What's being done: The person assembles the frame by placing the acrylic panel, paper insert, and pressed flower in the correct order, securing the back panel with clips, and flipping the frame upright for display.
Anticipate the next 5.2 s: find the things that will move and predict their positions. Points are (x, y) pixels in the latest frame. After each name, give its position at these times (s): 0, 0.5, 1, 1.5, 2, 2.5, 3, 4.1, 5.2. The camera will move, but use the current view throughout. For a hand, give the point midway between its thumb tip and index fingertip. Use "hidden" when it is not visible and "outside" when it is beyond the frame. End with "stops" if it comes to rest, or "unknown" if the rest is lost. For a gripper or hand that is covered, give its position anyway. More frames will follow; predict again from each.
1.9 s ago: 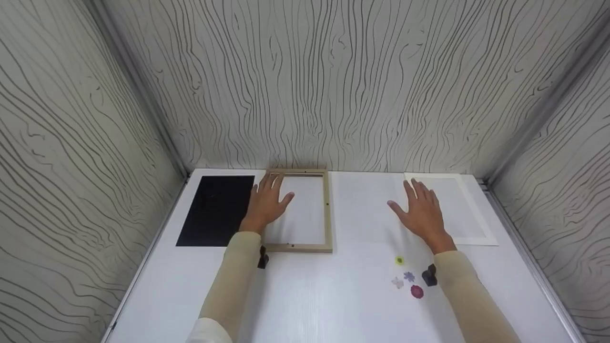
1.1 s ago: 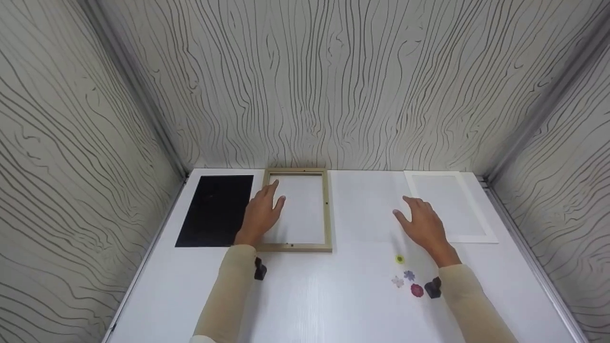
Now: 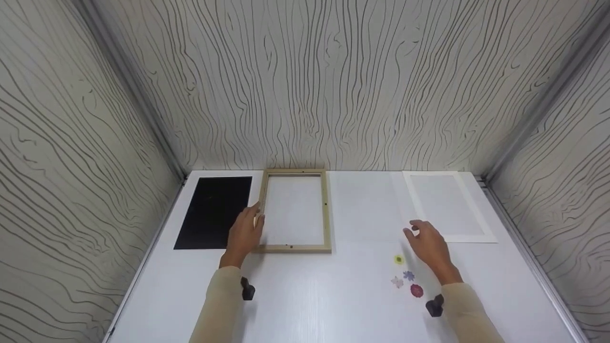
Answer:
left hand: (269, 217) (265, 228) (263, 234) (269, 242) stops
right hand: (414, 234) (415, 234) (410, 235) (404, 238) (398, 240) (397, 243) (398, 243) (399, 241) (402, 238)

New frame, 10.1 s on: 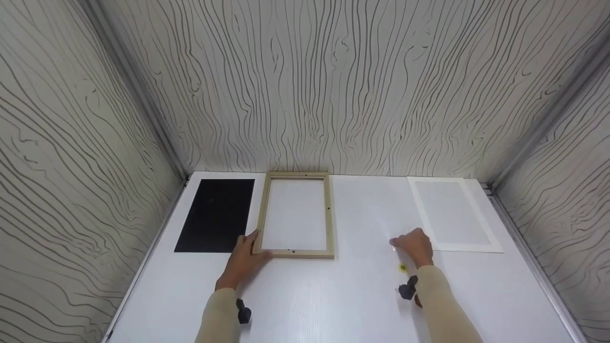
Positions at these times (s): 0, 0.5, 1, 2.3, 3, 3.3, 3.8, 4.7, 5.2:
clear acrylic panel: (376, 210) (377, 211) (377, 211) (378, 206) (369, 202) (366, 201) (357, 201) (342, 202) (337, 204)
right hand: (407, 248) (407, 249) (407, 242) (413, 228) (403, 223) (400, 223) (393, 223) (378, 227) (374, 229)

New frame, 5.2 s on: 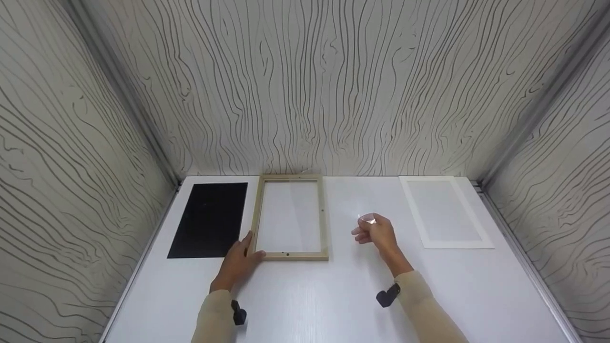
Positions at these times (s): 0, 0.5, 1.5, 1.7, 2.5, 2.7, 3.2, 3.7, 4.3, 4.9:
clear acrylic panel: (330, 205) (322, 206) (308, 209) (305, 209) (298, 211) (296, 210) (292, 212) stops
left hand: (265, 249) (265, 249) (262, 246) (264, 243) (277, 239) (279, 239) (277, 243) (272, 243) (268, 242) (266, 242)
right hand: (367, 229) (358, 230) (345, 234) (342, 234) (335, 236) (334, 236) (328, 240) (326, 242) stops

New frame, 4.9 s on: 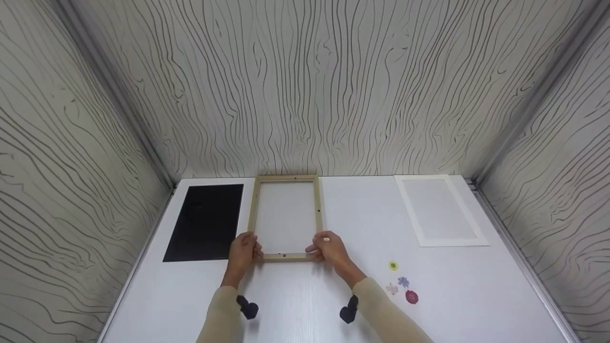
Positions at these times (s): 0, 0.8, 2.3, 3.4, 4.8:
right hand: (322, 246) (323, 247) (324, 250) (325, 249) (338, 256)

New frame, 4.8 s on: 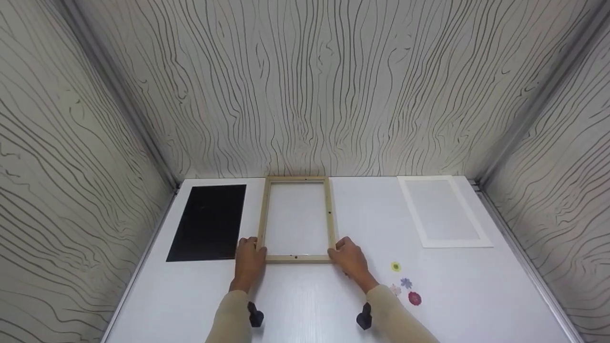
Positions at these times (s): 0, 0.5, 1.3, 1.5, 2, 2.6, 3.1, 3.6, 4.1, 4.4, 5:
clear acrylic panel: (297, 217) (308, 219) (316, 219) stops
wooden picture frame: (297, 217) (308, 219) (317, 219) stops
left hand: (269, 250) (280, 252) (289, 250) stops
right hand: (340, 257) (352, 258) (361, 259) (367, 256) (404, 245) (461, 243) (483, 251) (477, 252) (478, 255) (478, 255) (479, 248)

